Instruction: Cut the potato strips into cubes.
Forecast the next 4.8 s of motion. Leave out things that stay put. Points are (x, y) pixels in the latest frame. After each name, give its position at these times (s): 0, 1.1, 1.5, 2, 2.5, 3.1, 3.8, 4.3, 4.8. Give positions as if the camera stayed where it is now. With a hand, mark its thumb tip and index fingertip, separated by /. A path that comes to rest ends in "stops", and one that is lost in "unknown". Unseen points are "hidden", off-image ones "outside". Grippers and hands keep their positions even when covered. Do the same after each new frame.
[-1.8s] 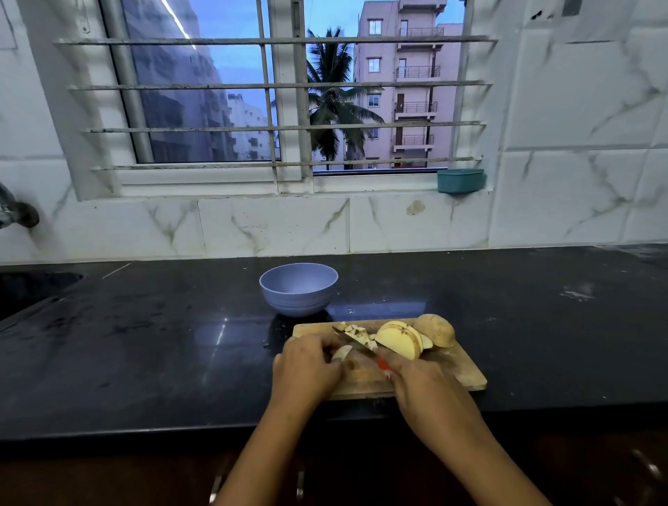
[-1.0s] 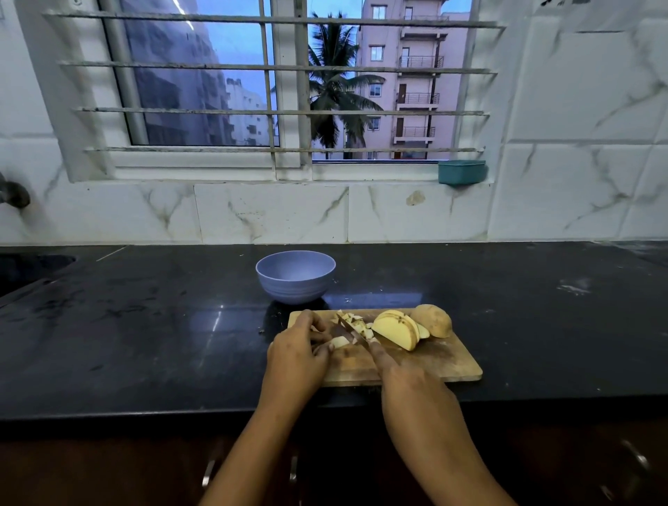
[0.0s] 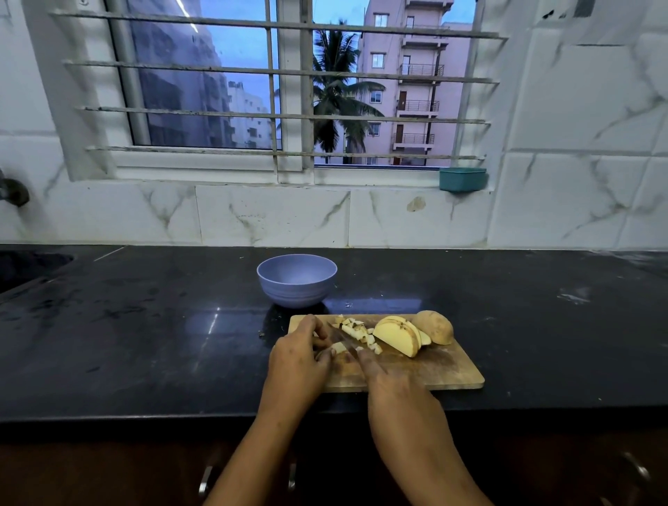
red-handled knife: (353, 348) (349, 352) (345, 354) (347, 347) (337, 346) (339, 356) (342, 360) (334, 358) (378, 315)
left hand: (331, 353)/(330, 342) (328, 354)/(323, 350) (329, 354)/(316, 349) (327, 353)/(316, 349) (327, 356)/(320, 351) (323, 354)/(320, 347) (321, 350)/(316, 347) (318, 352)/(312, 351) (334, 343)/(333, 331)
right hand: (379, 378)/(360, 327) (370, 360)/(345, 321) (373, 375)/(346, 322) (373, 369)/(349, 326) (362, 369)/(343, 324) (359, 390)/(340, 339) (366, 392)/(346, 337) (351, 396)/(335, 342) (393, 329)/(377, 302)

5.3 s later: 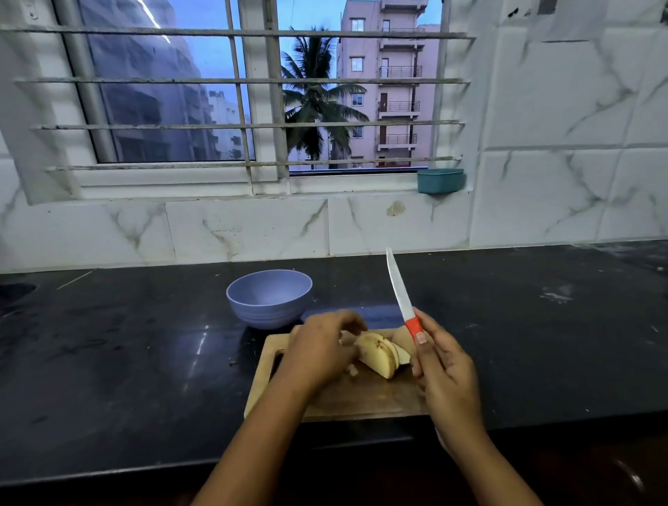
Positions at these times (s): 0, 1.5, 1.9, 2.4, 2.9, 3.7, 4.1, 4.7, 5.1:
red-handled knife: (407, 308) (382, 316) (345, 379) (340, 371) (318, 361) (354, 389) (363, 381) (313, 365) (308, 362)
potato slice: hidden (313, 355) (305, 376) stops
left hand: (359, 346)/(368, 332) (294, 360)/(305, 355) (292, 379)/(304, 374) (325, 376)/(299, 347) (319, 376)/(302, 354) (318, 376)/(301, 360) (311, 378)/(299, 363) stops
right hand: (416, 335)/(409, 310) (394, 341)/(385, 333) (361, 374)/(347, 349) (363, 391)/(339, 345) (337, 369)/(329, 357) (375, 391)/(355, 380) (384, 377)/(365, 369) (335, 371)/(324, 358) (318, 391)/(326, 365)

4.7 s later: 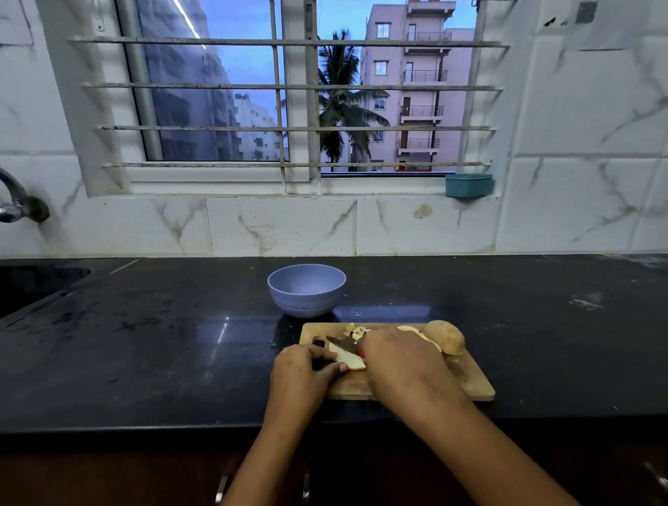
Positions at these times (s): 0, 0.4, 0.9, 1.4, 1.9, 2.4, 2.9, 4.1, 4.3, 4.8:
red-handled knife: (354, 347) (348, 346) (364, 365) (385, 388) (413, 349) (411, 344) (392, 371) (357, 370) (354, 358) (345, 362)
potato slice: (347, 357) (345, 358) (344, 354) (347, 354) (349, 351) (348, 339) hidden hidden hidden hidden
left hand: (345, 361)/(335, 349) (344, 361)/(339, 351) (343, 360)/(336, 349) (344, 362)/(336, 352) (361, 361)/(336, 333) (359, 343)/(343, 321) (344, 375)/(356, 348) (341, 362)/(336, 354) (339, 362)/(336, 352) (338, 370)/(331, 369)
right hand: (376, 354)/(364, 342) (359, 371)/(364, 350) (395, 378)/(375, 364) (412, 393)/(387, 367) (427, 352)/(409, 325) (424, 357)/(412, 325) (400, 388)/(386, 341) (383, 412)/(360, 355) (381, 399)/(358, 344) (366, 405)/(351, 346)

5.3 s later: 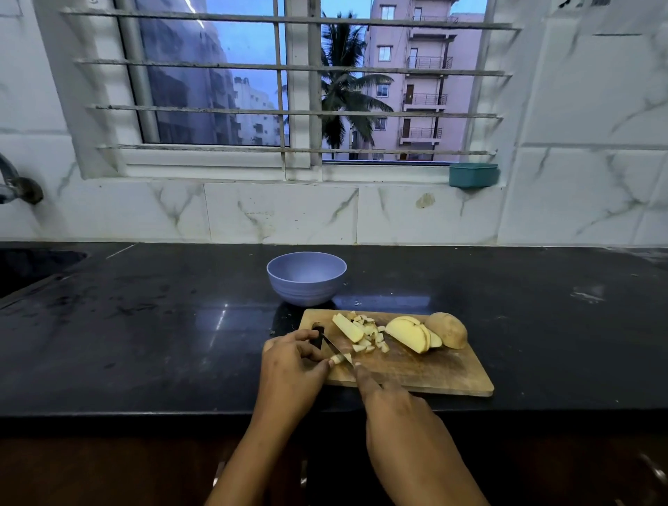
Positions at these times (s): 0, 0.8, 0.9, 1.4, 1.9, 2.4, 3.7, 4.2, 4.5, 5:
red-handled knife: (344, 358) (339, 358) (339, 358) (379, 343) (402, 353) (407, 364) (392, 356) (369, 364) (371, 357) (369, 364)
potato strip: (345, 329) (345, 329) (345, 329) (345, 329) (350, 324) (348, 333) (345, 353) (344, 353) stops
left hand: (331, 358)/(330, 359) (329, 355)/(329, 355) (328, 355)/(329, 358) (353, 349)/(349, 357) (345, 338)/(357, 339) (362, 343)/(357, 327) (330, 345)/(336, 344) (336, 352)/(337, 346) stops
right hand: (369, 408)/(349, 345) (365, 399)/(342, 342) (365, 401)/(343, 342) (401, 361)/(382, 325) (416, 361)/(409, 357) (430, 366)/(419, 374) (399, 365)/(389, 335) (393, 386)/(371, 336) stops

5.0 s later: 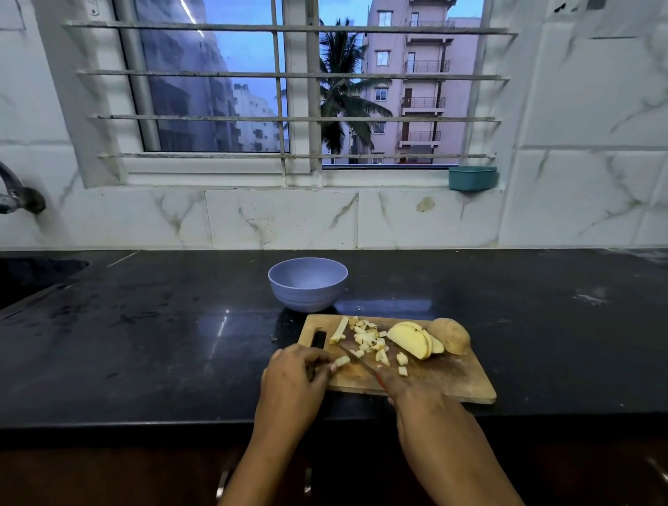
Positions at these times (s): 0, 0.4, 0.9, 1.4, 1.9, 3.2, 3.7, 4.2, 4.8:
red-handled knife: (372, 370) (360, 373) (358, 377) (353, 378) (355, 370) (362, 366) (364, 370) (387, 365) (384, 366)
left hand: (336, 359)/(337, 352) (336, 360)/(339, 352) (329, 368)/(327, 359) (326, 370)/(323, 360) (338, 365)/(326, 357) (335, 365)/(317, 353) (323, 345)/(320, 329) (325, 346)/(315, 344) (327, 344)/(313, 336)
right hand: (397, 393)/(374, 338) (382, 405)/(364, 349) (377, 399)/(358, 350) (372, 400)/(353, 349) (374, 400)/(356, 346) (376, 395)/(360, 341) (381, 390)/(365, 347) (402, 377)/(382, 341) (402, 376)/(384, 351)

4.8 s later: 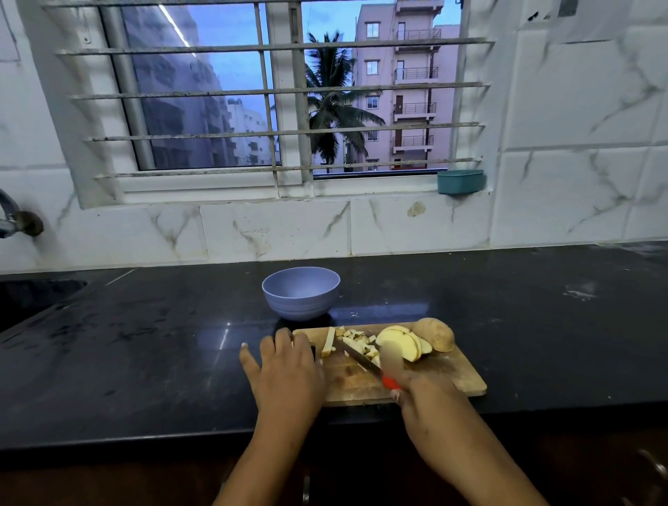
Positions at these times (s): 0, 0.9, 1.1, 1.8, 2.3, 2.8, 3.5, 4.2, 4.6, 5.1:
red-handled knife: (375, 369) (367, 361) (369, 360) (363, 365) (355, 368) (352, 378) (341, 374) (353, 365) (388, 353) (367, 367)
potato strip: (329, 340) (322, 353) (339, 365) (342, 367) (335, 370) (331, 370) (326, 372) (321, 378) hidden hidden
left hand: (320, 351)/(306, 344) (299, 344)/(294, 345) (313, 355)/(317, 359) (333, 363)/(330, 365) (328, 367)/(324, 354) (324, 369)/(321, 363) (322, 372)/(320, 370) (325, 373)/(320, 377) (352, 354)/(346, 363) (314, 340)/(329, 340)
right hand: (392, 379)/(375, 355) (387, 367)/(369, 353) (391, 371)/(370, 347) (394, 389)/(368, 340) (381, 392)/(356, 343) (373, 394)/(350, 348) (366, 402)/(342, 353) (381, 385)/(355, 340) (408, 365)/(393, 332) (390, 380)/(367, 345)

